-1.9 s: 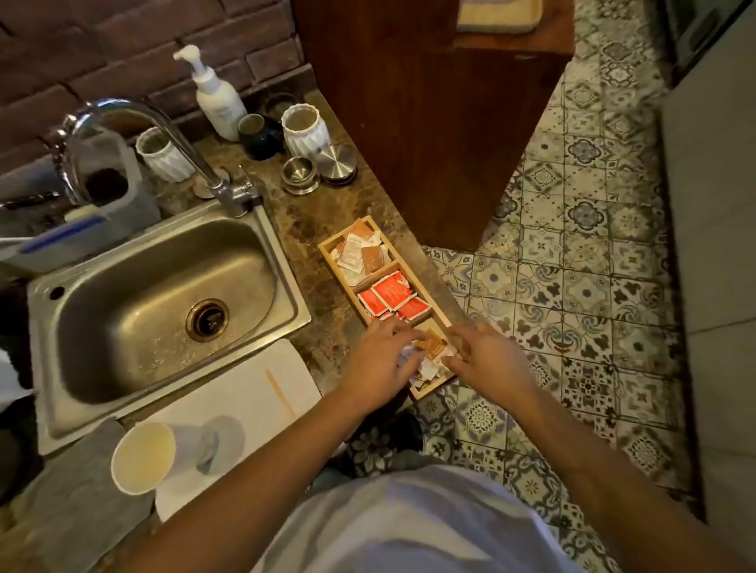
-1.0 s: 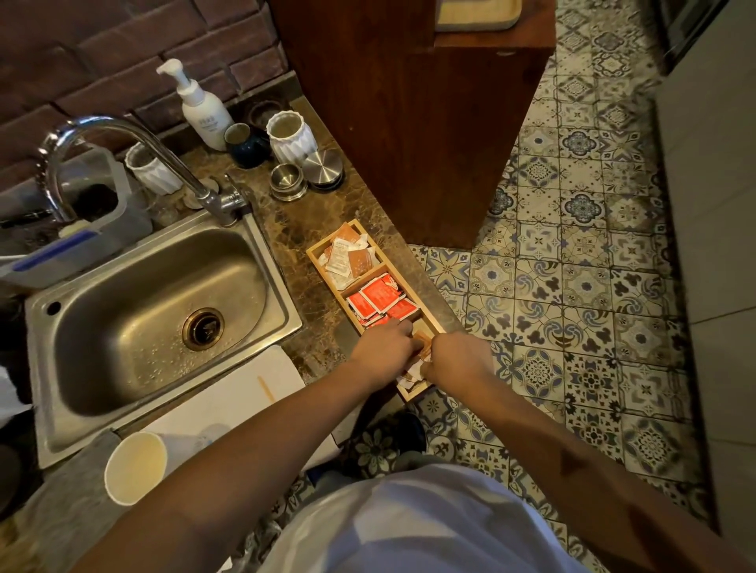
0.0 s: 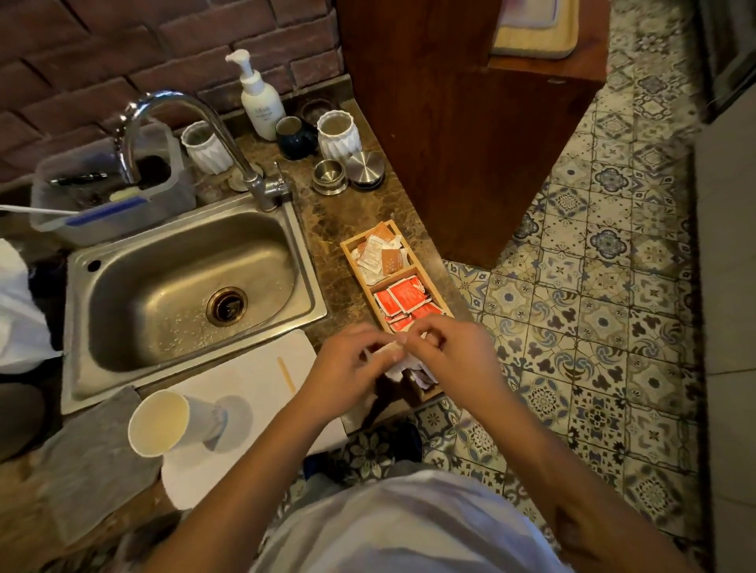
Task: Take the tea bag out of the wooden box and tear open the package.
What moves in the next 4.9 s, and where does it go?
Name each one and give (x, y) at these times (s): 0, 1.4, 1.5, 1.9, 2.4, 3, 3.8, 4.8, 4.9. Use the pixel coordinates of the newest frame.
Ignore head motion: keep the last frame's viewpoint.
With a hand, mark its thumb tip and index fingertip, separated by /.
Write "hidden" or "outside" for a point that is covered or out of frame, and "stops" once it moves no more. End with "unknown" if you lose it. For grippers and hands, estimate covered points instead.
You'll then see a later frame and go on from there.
brown and white tea sachet: (396, 352) (34, 474) (20, 474) (15, 451) (14, 444) (35, 471) (25, 446) (24, 488) (22, 490)
left hand: (401, 351)/(404, 345) outside/(15, 447) outside/(13, 438) outside outside/(6, 416) (32, 416)/(79, 412) (2, 436)/(32, 418) (0, 463)/(40, 463) outside/(41, 464)
right hand: (402, 334)/(406, 341) (43, 435)/(51, 443) (6, 457)/(21, 463) (29, 416)/(43, 425) (9, 429)/(26, 433) (13, 455)/outside (33, 437)/(44, 431) (41, 461)/(33, 451) (38, 460)/(32, 455)

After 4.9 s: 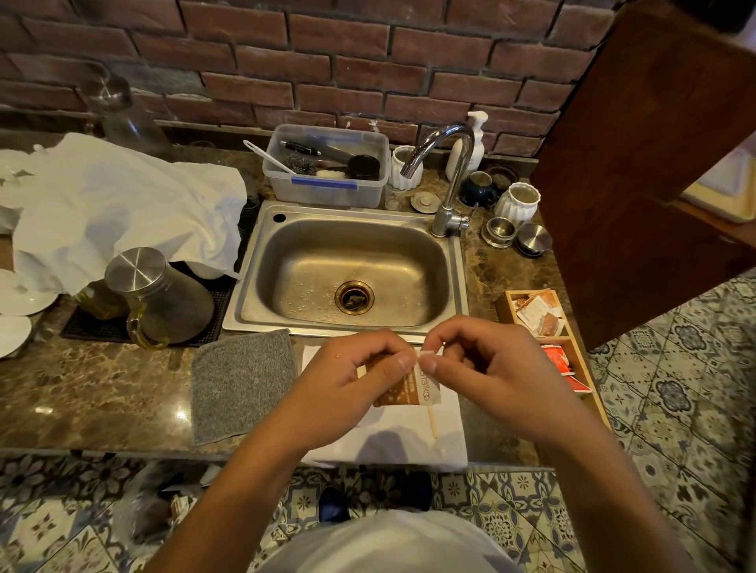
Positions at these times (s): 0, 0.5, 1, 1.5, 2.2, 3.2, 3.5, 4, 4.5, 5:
brown and white tea sachet: (408, 380) (403, 384) (395, 375) (393, 366) (395, 367) (384, 348) (392, 335) (386, 344) stops
small white strip of sachet wrapper: hidden hidden hidden hidden hidden hidden (428, 339) (415, 357) (423, 351) (404, 371)
left hand: (410, 353)/(419, 367) (414, 353)/(416, 369) (406, 342)/(412, 355) (407, 347)/(409, 353) (407, 338)/(413, 350) (406, 339)/(404, 355) (407, 342)/(414, 357) (405, 345)/(408, 371) (406, 351)/(406, 380) (403, 354)/(407, 379)
right hand: (425, 363)/(423, 358) (426, 357)/(420, 355) (415, 344)/(410, 341) (421, 351)/(419, 356) (418, 350)/(414, 347) (411, 355)/(408, 353) (419, 356)/(415, 361) (420, 362)/(409, 358) (417, 365)/(416, 376) (413, 368)/(404, 363)

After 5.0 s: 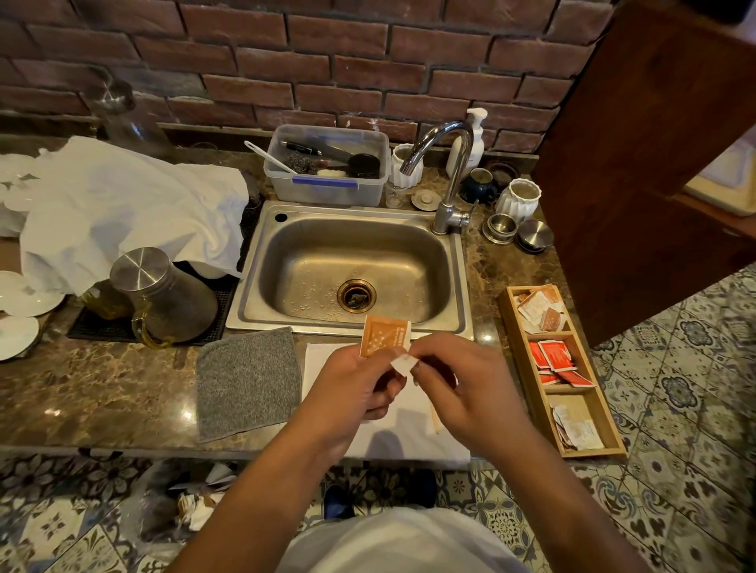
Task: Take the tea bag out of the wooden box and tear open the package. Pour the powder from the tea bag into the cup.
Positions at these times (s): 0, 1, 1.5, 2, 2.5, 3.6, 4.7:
brown and white tea sachet: (385, 337) (381, 336) (395, 357) (399, 362) (410, 381) (377, 406) (355, 388)
small white strip of sachet wrapper: (404, 364) (469, 333) (494, 392) (494, 403) hidden hidden (478, 380)
left hand: (403, 347)/(407, 371) (386, 334)/(385, 367) (394, 357)/(387, 392) (398, 363)/(393, 396) (411, 381)/(392, 421) (364, 400)/(367, 409) (349, 381)/(344, 405)
right hand: (412, 362)/(404, 357) (455, 345)/(448, 362) (490, 403)/(489, 418) (500, 391)/(499, 412) (433, 387)/(414, 358) (383, 399)/(386, 412) (355, 382)/(368, 406)

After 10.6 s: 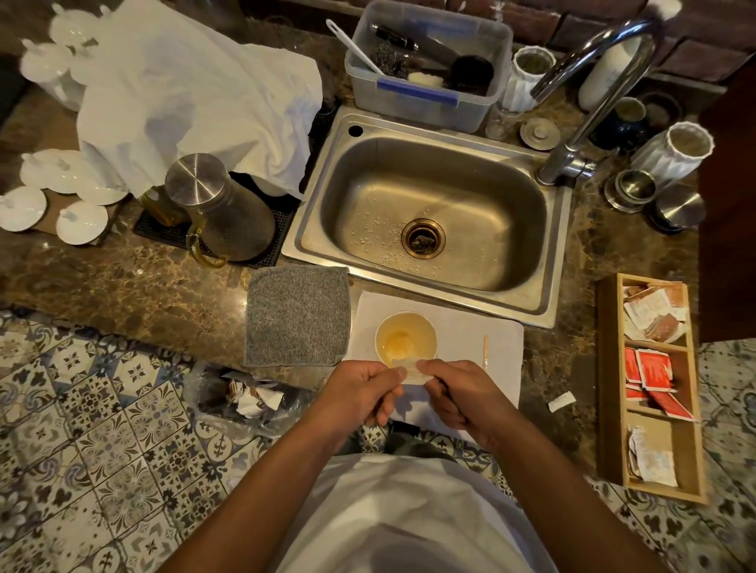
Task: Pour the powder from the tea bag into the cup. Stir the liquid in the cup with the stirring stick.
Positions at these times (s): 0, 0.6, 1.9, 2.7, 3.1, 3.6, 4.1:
brown and white tea sachet: (413, 372) (413, 382) (444, 363) (583, 402) (598, 429) (584, 426) (588, 430)
left hand: (404, 372)/(401, 395) (401, 373)/(399, 400) (420, 349)/(412, 379) (530, 395)/(527, 410) (542, 428)/(538, 436) (532, 422)/(514, 429) (538, 421)/(520, 429)
right hand: (418, 364)/(436, 399) (412, 373)/(422, 400) (431, 363)/(437, 377) (544, 401)/(535, 430) (555, 433)/(545, 451) (548, 437)/(537, 452) (555, 431)/(547, 464)

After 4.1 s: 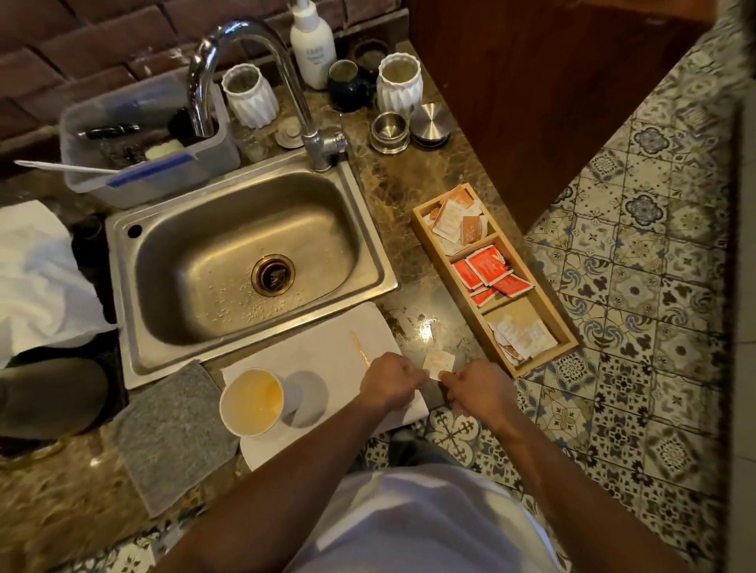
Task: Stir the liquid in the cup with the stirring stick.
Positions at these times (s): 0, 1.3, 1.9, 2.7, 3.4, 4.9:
brown and white tea sachet: (438, 363) hidden (386, 390) stops
wooden stirring stick: (359, 347) (359, 347) (355, 350) (267, 362) (277, 378) (270, 395)
left hand: (428, 370)/(416, 390) (218, 429)/(235, 456) (223, 409)/(227, 437) stops
right hand: (442, 370)/(453, 401) (348, 363)/(359, 370) (356, 359)/(366, 366) (255, 363)/(249, 349) (281, 361)/(280, 362) (254, 387)/(268, 381)

